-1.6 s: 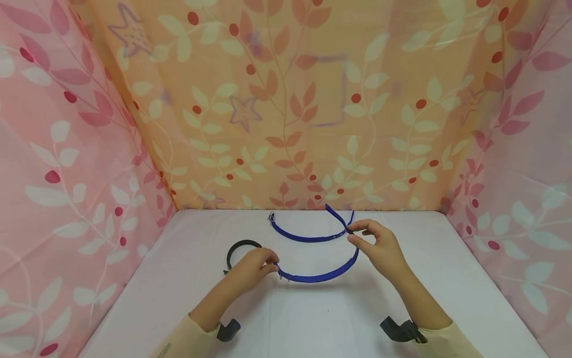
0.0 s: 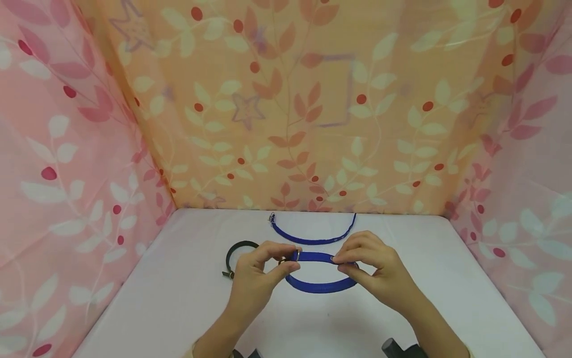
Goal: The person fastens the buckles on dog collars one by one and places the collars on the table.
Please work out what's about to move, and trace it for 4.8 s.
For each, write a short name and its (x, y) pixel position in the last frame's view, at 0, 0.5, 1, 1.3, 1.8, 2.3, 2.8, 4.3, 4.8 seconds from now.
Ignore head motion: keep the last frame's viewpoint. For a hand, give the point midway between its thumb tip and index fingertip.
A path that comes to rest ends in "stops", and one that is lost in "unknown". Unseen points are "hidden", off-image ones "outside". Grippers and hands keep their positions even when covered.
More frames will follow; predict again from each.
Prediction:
blue dog collar: (320, 272) (316, 279) (314, 282) (318, 283) (319, 283) (312, 280) (322, 284) (314, 286) (315, 289)
left hand: (298, 258) (306, 266) (307, 269) (308, 270) (307, 270) (304, 265) (314, 271) stops
right hand: (338, 269) (327, 273) (323, 273) (320, 273) (322, 278) (320, 276) (325, 271) (337, 271) (336, 275)

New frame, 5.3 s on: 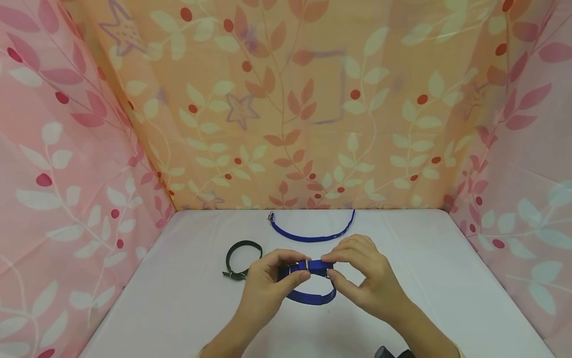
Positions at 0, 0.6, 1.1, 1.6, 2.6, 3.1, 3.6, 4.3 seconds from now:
left hand: (307, 267) (306, 266) (302, 263) (296, 260) (306, 263) (309, 265) (309, 266) (312, 270)

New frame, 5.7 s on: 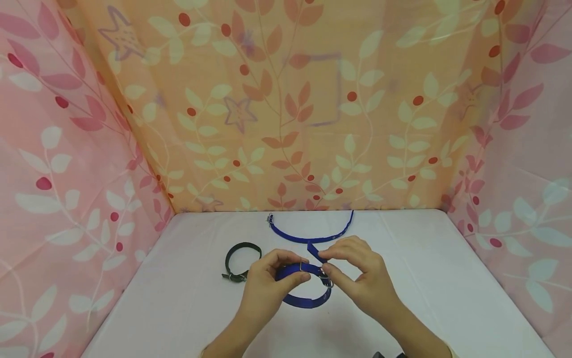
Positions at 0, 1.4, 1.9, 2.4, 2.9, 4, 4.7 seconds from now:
blue dog collar: (306, 282) (305, 288) (305, 279) (301, 264) (303, 261) (306, 255) (311, 250)
left hand: (306, 269) (311, 272) (303, 265) (287, 253) (285, 254) (278, 251) (282, 250)
right hand: (321, 264) (324, 274) (323, 268) (324, 266) (326, 266) (333, 257) (337, 253)

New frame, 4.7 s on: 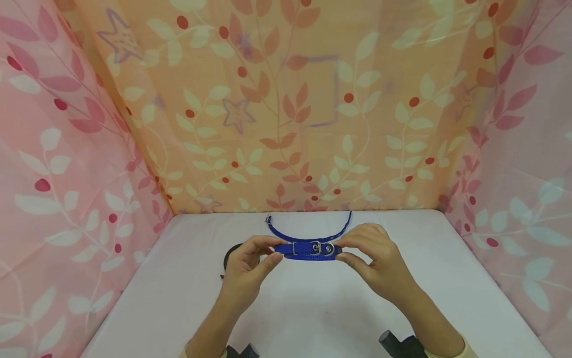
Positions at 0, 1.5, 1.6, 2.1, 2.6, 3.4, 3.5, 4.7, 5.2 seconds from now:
blue dog collar: (308, 250) (310, 255) (310, 254) (309, 251) (309, 247) (309, 251) (309, 252) (309, 265) (309, 267)
left hand: (280, 250) (287, 250) (287, 250) (286, 250) (287, 249) (291, 252) (291, 253) (293, 268) (291, 270)
right hand: (334, 253) (336, 256) (336, 254) (335, 248) (330, 245) (326, 249) (326, 250) (324, 265) (323, 267)

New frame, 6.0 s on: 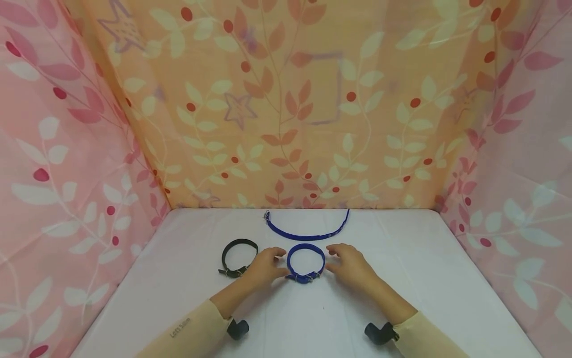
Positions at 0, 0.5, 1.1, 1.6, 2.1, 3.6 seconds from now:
left hand: (287, 263) (279, 244) (263, 216) (266, 215) (268, 218) (261, 199)
right hand: (325, 258) (338, 239) (344, 220) (349, 214) (346, 218) (344, 201)

